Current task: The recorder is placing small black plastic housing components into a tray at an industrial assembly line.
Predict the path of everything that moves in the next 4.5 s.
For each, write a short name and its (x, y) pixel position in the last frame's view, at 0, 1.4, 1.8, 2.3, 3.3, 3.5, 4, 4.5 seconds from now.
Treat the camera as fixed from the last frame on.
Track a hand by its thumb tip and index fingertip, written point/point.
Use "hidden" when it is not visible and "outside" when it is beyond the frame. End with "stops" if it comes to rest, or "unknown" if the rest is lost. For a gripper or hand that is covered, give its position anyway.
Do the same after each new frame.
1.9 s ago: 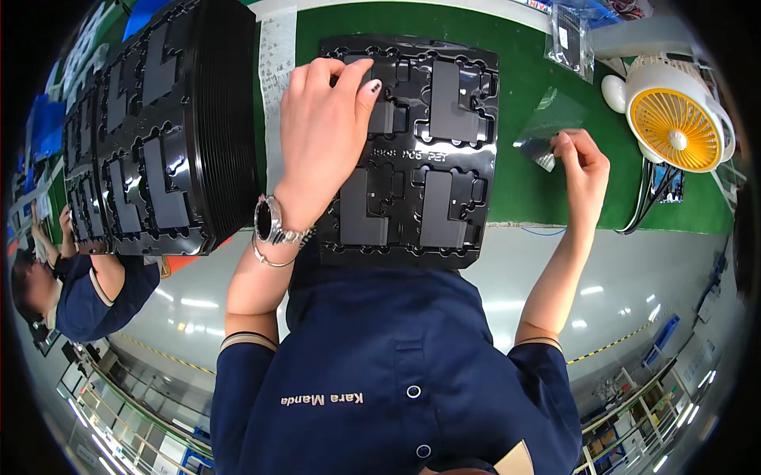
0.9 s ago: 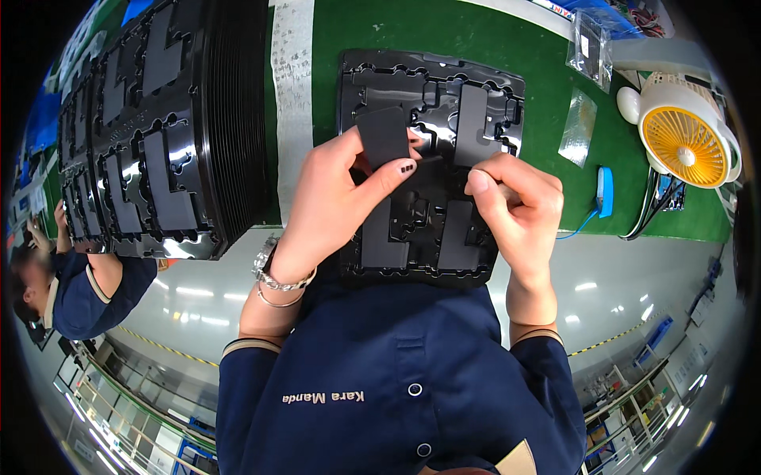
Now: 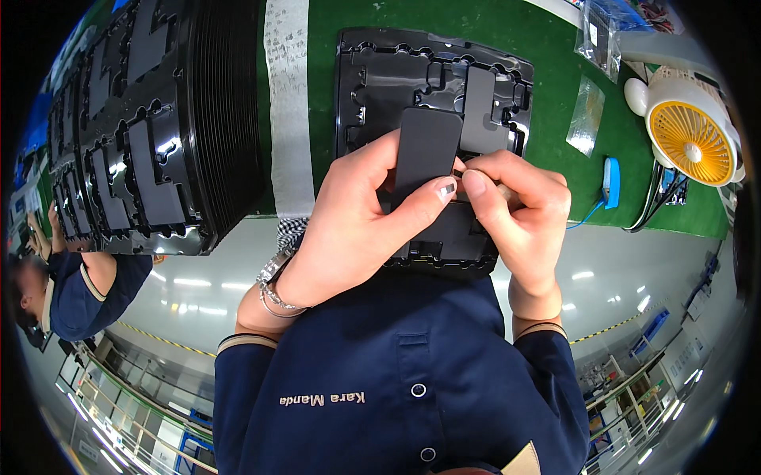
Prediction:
black L-shaped housing part: (426, 172) (391, 97) stops
black L-shaped housing part: (480, 116) (480, 116) (480, 116) (480, 116) (494, 109) (492, 126) (485, 180) (483, 183)
left hand: (446, 186)/(449, 161) (407, 128)/(411, 71) (461, 187)/(469, 123) (472, 190)/(487, 132) (485, 127)/(498, 96) (491, 146)/(500, 120) (500, 187)/(502, 169) (481, 198)/(485, 174)
right hand: (466, 176)/(466, 181) (478, 168)/(479, 170) (467, 185)/(467, 183) (478, 186)/(481, 190) (539, 172)/(531, 182) (548, 164)/(540, 173) (517, 179)/(513, 185) (513, 186)/(512, 191)

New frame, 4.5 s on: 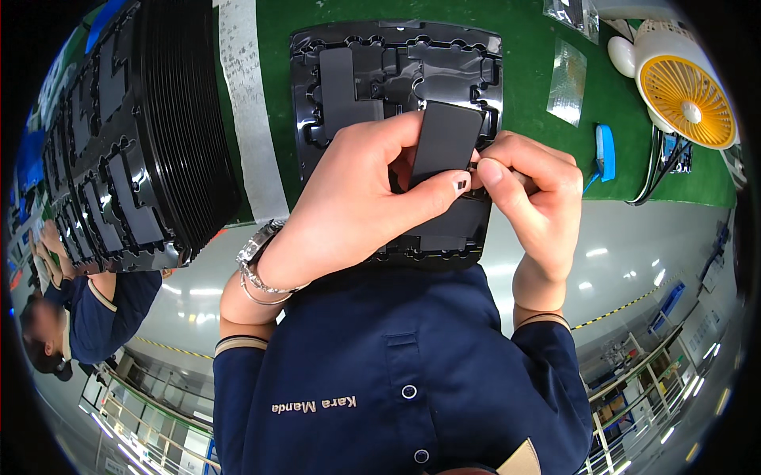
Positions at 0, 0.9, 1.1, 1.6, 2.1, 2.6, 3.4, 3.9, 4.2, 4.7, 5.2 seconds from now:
black L-shaped housing part: (442, 166) (435, 162) (438, 162) (437, 166) (443, 172) (446, 185) (447, 188) (442, 166) (448, 87) (441, 95) (441, 95)
left hand: (445, 182)/(449, 156) (457, 173)/(461, 153) (462, 169)/(467, 150) (460, 175)/(465, 152) (462, 179)/(467, 159) (454, 204)/(456, 179) (450, 210)/(455, 180) (454, 169)/(462, 156) (448, 88)/(450, 47) (452, 181)/(455, 113) (425, 185)/(428, 136)
right hand: (478, 166)/(480, 172) (518, 140)/(515, 151) (510, 148)/(505, 158) (480, 160)/(477, 165) (485, 166)/(486, 171) (485, 186)/(486, 192) (484, 190)/(485, 195) (527, 158)/(529, 168) (553, 156)/(539, 170) (470, 186)/(474, 184) (457, 196)/(468, 202)

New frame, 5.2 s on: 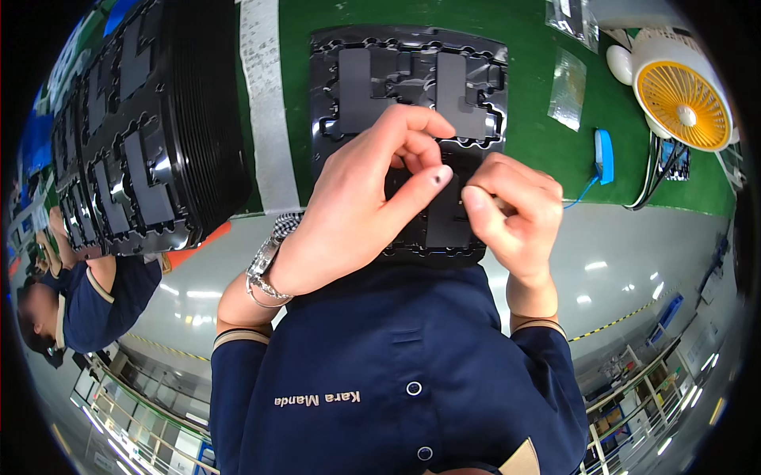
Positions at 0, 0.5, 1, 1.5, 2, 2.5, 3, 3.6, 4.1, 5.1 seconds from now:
black L-shaped housing part: (366, 228) (365, 230) (361, 234) (380, 218) (387, 214) (384, 210) (357, 220) hidden hidden (347, 190)
left hand: (435, 177)/(439, 131) (355, 210)/(369, 175) (372, 245)/(378, 224) (401, 222)/(406, 203) (404, 225)/(407, 200) (398, 219)/(404, 199) (352, 223)/(349, 186) (395, 224)/(382, 214) (406, 217)/(401, 205) (454, 229)/(455, 212)
right hand: (464, 189)/(475, 195) (431, 192)/(444, 200) (420, 210)/(429, 214) (426, 210)/(427, 209) (426, 208)/(430, 208) (426, 198)/(436, 193) (447, 194)/(451, 193) (403, 226)/(418, 226) (424, 224)/(441, 230) (489, 203)/(496, 209)

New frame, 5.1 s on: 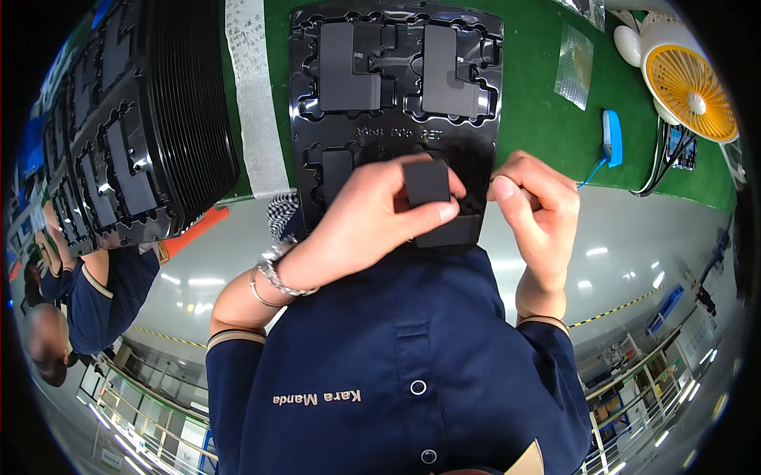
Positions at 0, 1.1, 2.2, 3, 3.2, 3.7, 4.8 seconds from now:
black plastic tray: (396, 128) (396, 128) (396, 128) (396, 128) (396, 128) (396, 128) (539, 132)
black L-shaped housing part: (341, 74) (341, 74) (341, 74) (341, 74) (341, 74) (341, 74) outside
black L-shaped housing part: (338, 169) hidden hidden hidden hidden hidden (383, 244)
black L-shaped housing part: (430, 202) (414, 187) (411, 192) (426, 196) (421, 196) (427, 162) (559, 338)
small white-handled tool: hidden hidden (485, 161) (478, 168) (477, 163) (604, 57) (604, 57)
left hand: (453, 209)/(455, 191) (427, 196)/(428, 175) (432, 200)/(427, 151) (445, 207)/(440, 156) (440, 201)/(436, 155) (427, 172)/(426, 131) (138, 242)/(104, 228)
right hand: (492, 182)/(499, 188) (456, 182)/(457, 185) (463, 172)/(458, 168) (459, 180)/(451, 181) (461, 171)/(447, 171) (588, 106)/(618, 90) (610, 269)/(609, 212)

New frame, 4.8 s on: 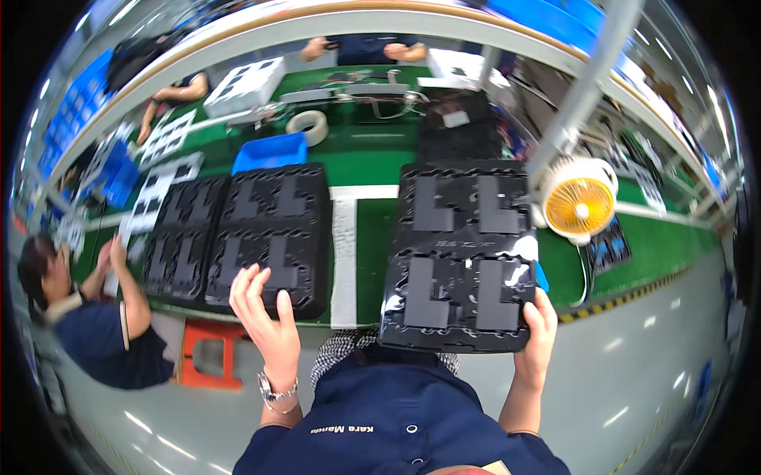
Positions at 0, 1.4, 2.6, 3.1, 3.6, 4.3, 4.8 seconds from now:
black plastic tray: (461, 252) (184, 234) stops
black L-shaped housing part: (428, 209) (173, 209) stops
black L-shaped housing part: (492, 210) (200, 206) stops
black L-shaped housing part: (422, 298) (157, 262) stops
black L-shaped housing part: (492, 302) (184, 263) stops
stack of black plastic trays: (269, 237) (269, 233) (291, 244) (344, 247) (426, 276) (404, 250) (404, 250)
black L-shaped housing part: (244, 199) (244, 198) (252, 215) (307, 205) (398, 236) (372, 208) (376, 210)
black L-shaped housing part: (291, 197) (286, 189) (300, 199) (363, 198) (456, 229) hidden hidden
left hand: (284, 292)/(266, 272) (230, 312)/(225, 298) (262, 331)/(255, 320) (299, 327)/(293, 316) (346, 332)/(350, 315) (342, 306)/(345, 289) (337, 318)/(338, 308)
right hand: (529, 303)/(519, 285) (313, 175)/(314, 153) (329, 156)/(332, 179) (387, 167)/(386, 167) (456, 200)/(452, 198) (378, 195)/(379, 181) (379, 192)/(383, 182)

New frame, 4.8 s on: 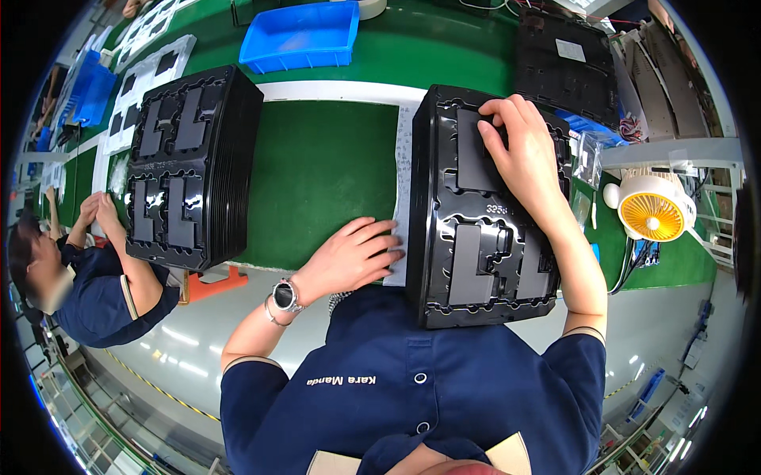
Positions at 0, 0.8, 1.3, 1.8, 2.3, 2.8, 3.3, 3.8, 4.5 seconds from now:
black L-shaped housing part: (476, 154) (483, 147) (458, 135) (491, 148) (480, 149) (492, 169) (492, 167) (488, 171) (477, 184)
black L-shaped housing part: hidden hidden (590, 172) hidden hidden hidden hidden hidden (542, 166)
left hand: (388, 269)/(391, 258) (419, 198)/(413, 147) (470, 157)/(468, 147) (503, 162)/(500, 146) (499, 167)/(495, 144) (498, 179)/(488, 146) (511, 186)/(501, 152) (510, 190)/(499, 157) (475, 161)/(481, 147)
right hand: (484, 129)/(492, 116) (497, 120)/(517, 113) (506, 134)/(509, 109) (534, 145)/(526, 149) (511, 157)/(504, 156) (514, 171)/(517, 162) (516, 175)/(513, 172) (524, 175)/(508, 167) (559, 133)/(558, 135)

